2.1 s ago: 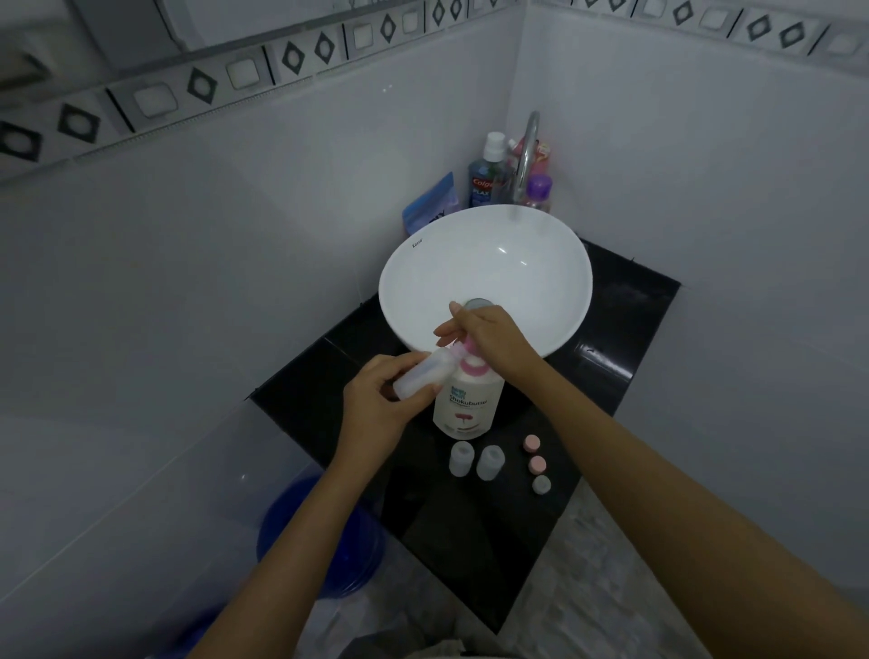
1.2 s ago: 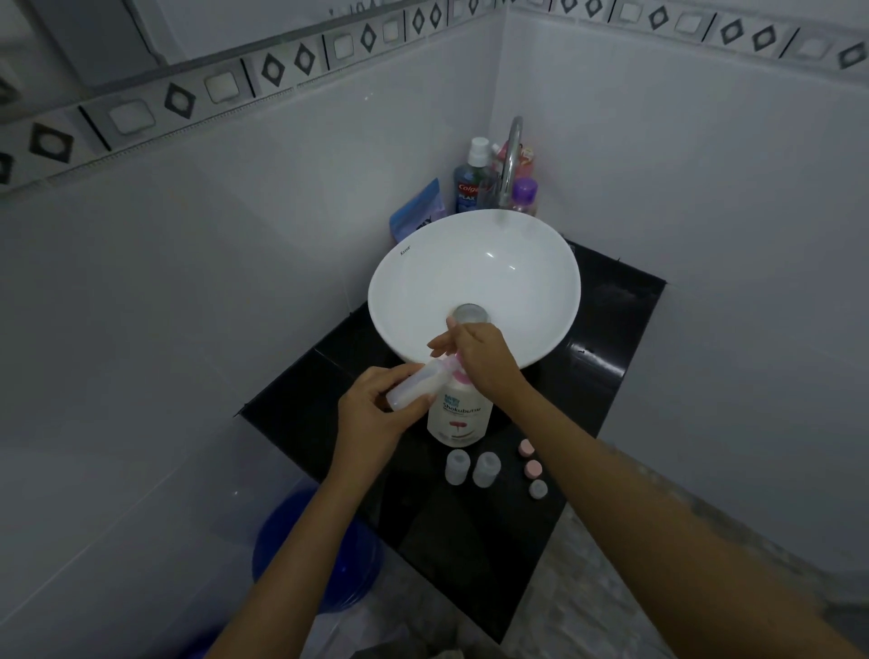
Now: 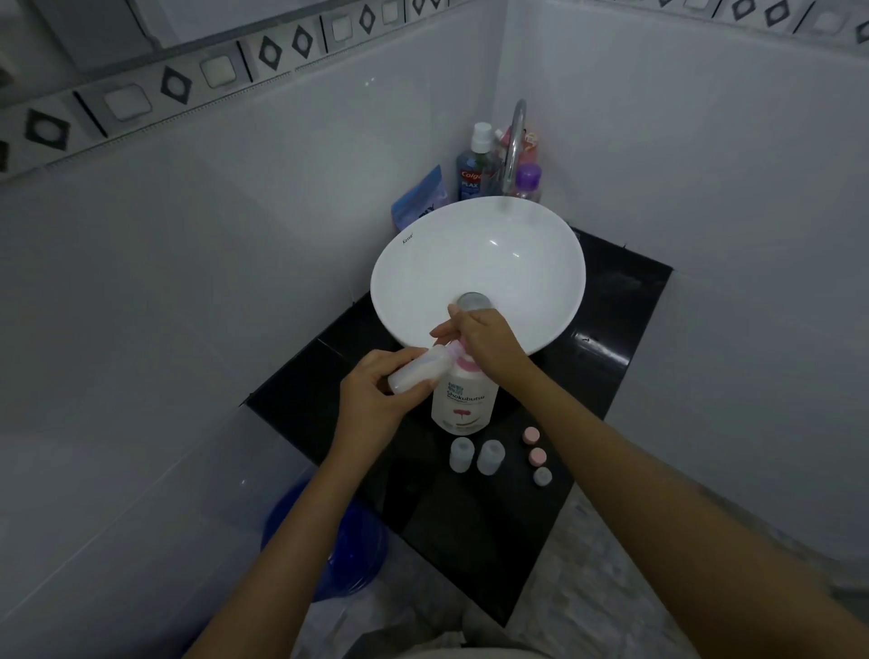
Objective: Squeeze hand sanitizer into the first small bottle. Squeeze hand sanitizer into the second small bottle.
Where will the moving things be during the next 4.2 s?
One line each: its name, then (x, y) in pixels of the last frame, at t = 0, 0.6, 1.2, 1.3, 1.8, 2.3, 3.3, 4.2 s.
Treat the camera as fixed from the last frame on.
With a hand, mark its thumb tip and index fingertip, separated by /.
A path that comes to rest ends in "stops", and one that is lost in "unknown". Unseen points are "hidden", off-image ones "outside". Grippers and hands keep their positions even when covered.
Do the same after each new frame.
small translucent plastic bottle: (421, 368) (421, 371) (417, 374) (417, 376) (428, 447) stops
small translucent plastic bottle: (462, 455) (462, 455) (462, 455) (462, 455) (462, 455) (462, 455) (446, 425) (422, 371)
left hand: (431, 382)/(422, 347) (431, 384)/(420, 351) (429, 385)/(418, 351) (428, 388)/(416, 354) (436, 461)/(431, 432) (433, 467)/(432, 438) (456, 435)/(444, 414) (443, 372)/(428, 347)

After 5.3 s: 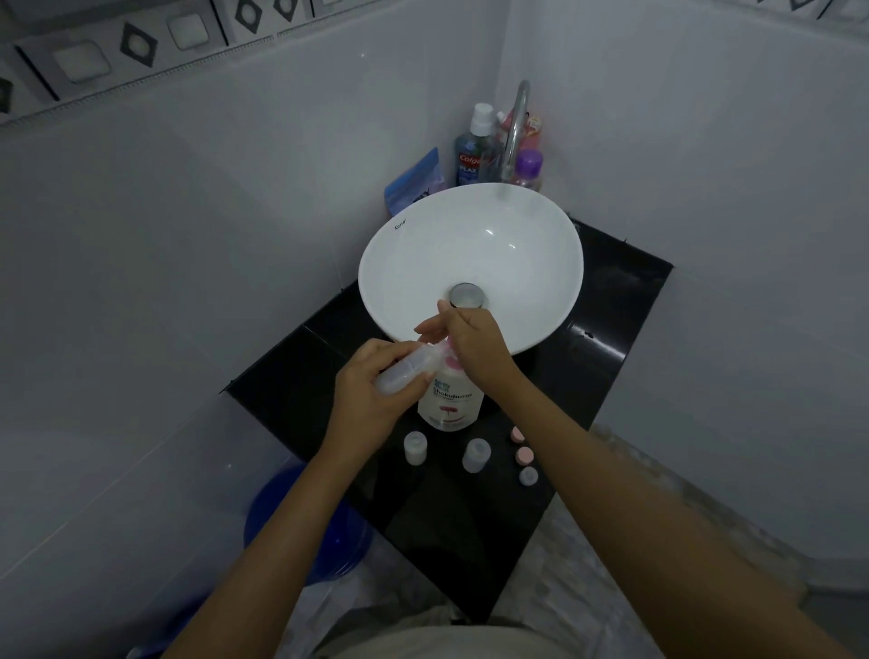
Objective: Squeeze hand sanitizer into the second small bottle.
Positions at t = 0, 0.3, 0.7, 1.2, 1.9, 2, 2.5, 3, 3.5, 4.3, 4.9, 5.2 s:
small translucent plastic bottle: (407, 370) (404, 361) (410, 367) (408, 367) (406, 363) (404, 356) (405, 361) (406, 365) (406, 363) (406, 368) (428, 429) (446, 444)
left hand: (427, 372)/(420, 342) (428, 362)/(421, 333) (429, 370)/(422, 341) (430, 371)/(422, 343) (429, 367)/(421, 336) (427, 360)/(418, 328) (427, 365)/(420, 333) (428, 370)/(419, 339) (430, 367)/(421, 337) (426, 375)/(419, 338) (438, 444)/(430, 408) (455, 452)/(451, 421)

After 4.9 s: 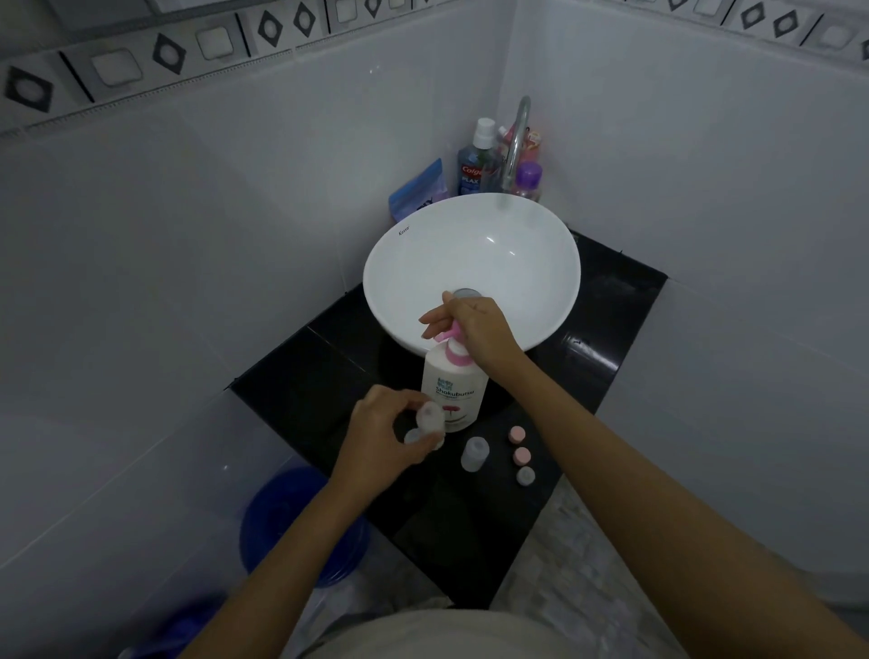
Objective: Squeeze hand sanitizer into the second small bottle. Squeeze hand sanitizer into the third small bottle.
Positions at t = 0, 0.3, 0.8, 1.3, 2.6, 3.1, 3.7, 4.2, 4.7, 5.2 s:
small translucent plastic bottle: (430, 420) (447, 437) (446, 450) stops
small translucent plastic bottle: (474, 454) (474, 454) (474, 454) (474, 454) (425, 396) (420, 367) (414, 366) (415, 366) (415, 364) (411, 356)
left hand: (439, 438)/(432, 403) (455, 448)/(451, 417) (453, 459)/(453, 428) (458, 465)/(448, 427) (440, 404)/(427, 380) (440, 371)/(428, 344) (436, 368)/(425, 341) (435, 366)/(424, 342) (434, 365)/(424, 339) (434, 358)/(425, 334)

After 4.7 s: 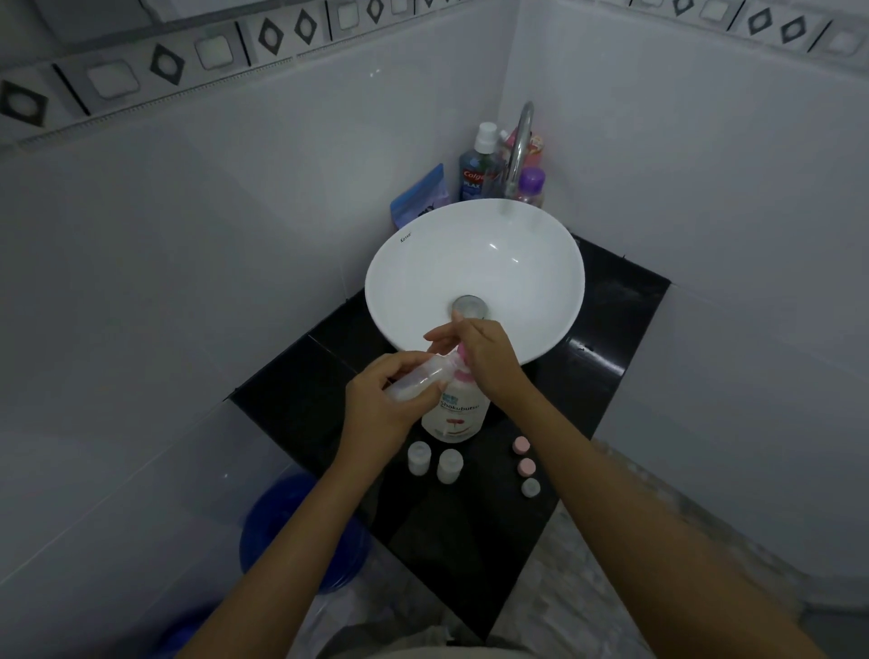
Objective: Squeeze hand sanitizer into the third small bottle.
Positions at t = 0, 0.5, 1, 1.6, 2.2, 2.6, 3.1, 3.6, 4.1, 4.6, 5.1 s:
small translucent plastic bottle: (420, 379) (416, 371) (417, 369) (416, 371) (418, 369) (416, 370) (415, 377) (406, 375) (399, 385) (404, 440) (424, 466)
left hand: (440, 380)/(429, 353) (440, 374)/(431, 349) (441, 371)/(433, 344) (440, 374)/(431, 346) (440, 373)/(432, 345) (440, 374)/(433, 344) (437, 380)/(430, 351) (426, 378)/(421, 348) (415, 389)/(411, 357) (415, 440)/(408, 408) (434, 467)/(431, 440)
right hand: (457, 314)/(428, 338) (455, 311)/(427, 334) (454, 306)/(429, 331) (455, 310)/(429, 334) (457, 309)/(431, 334) (451, 303)/(429, 331) (454, 313)/(430, 340) (454, 303)/(432, 325) (452, 292)/(430, 313) (539, 370)/(522, 387) (509, 439)/(526, 436)

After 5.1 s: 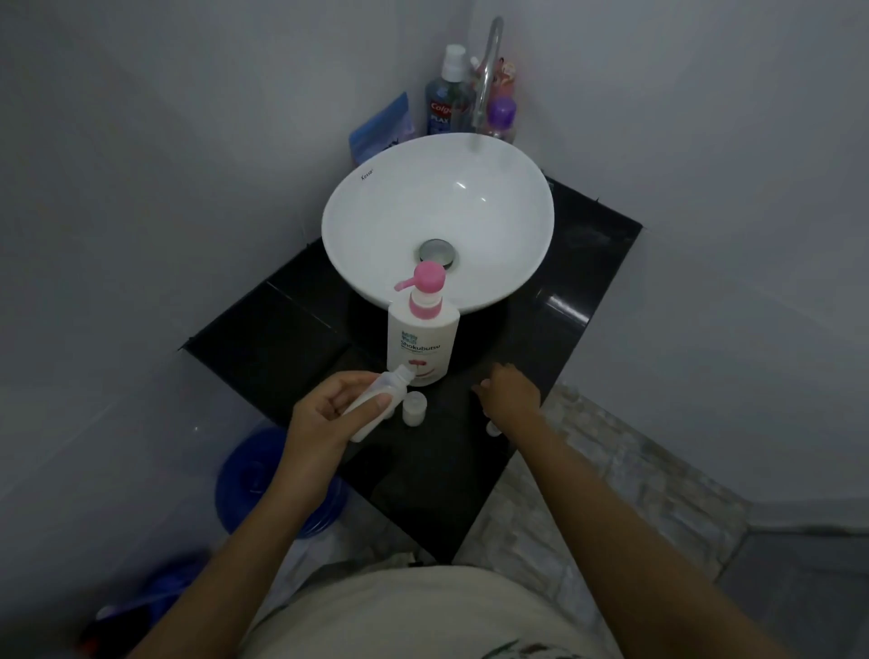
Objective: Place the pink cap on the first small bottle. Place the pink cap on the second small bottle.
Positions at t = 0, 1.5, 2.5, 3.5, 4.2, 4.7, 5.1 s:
small translucent plastic bottle: (377, 402) (375, 414) (381, 434) (381, 430) (445, 415) stops
small pink cap: (485, 385) (429, 400) (436, 413) (433, 415) (459, 397) (444, 400) (447, 398)
left hand: (387, 402)/(386, 377) (396, 419)/(401, 388) (405, 437)/(410, 402) (405, 437)/(406, 404) (415, 420)/(403, 378) (420, 429)/(408, 391) (419, 411)/(410, 388)
right hand: (474, 382)/(492, 378) (430, 379)/(430, 395) (442, 391)/(437, 402) (441, 408)/(429, 408) (458, 393)/(458, 379) (441, 407)/(446, 386) (487, 399)/(498, 372)

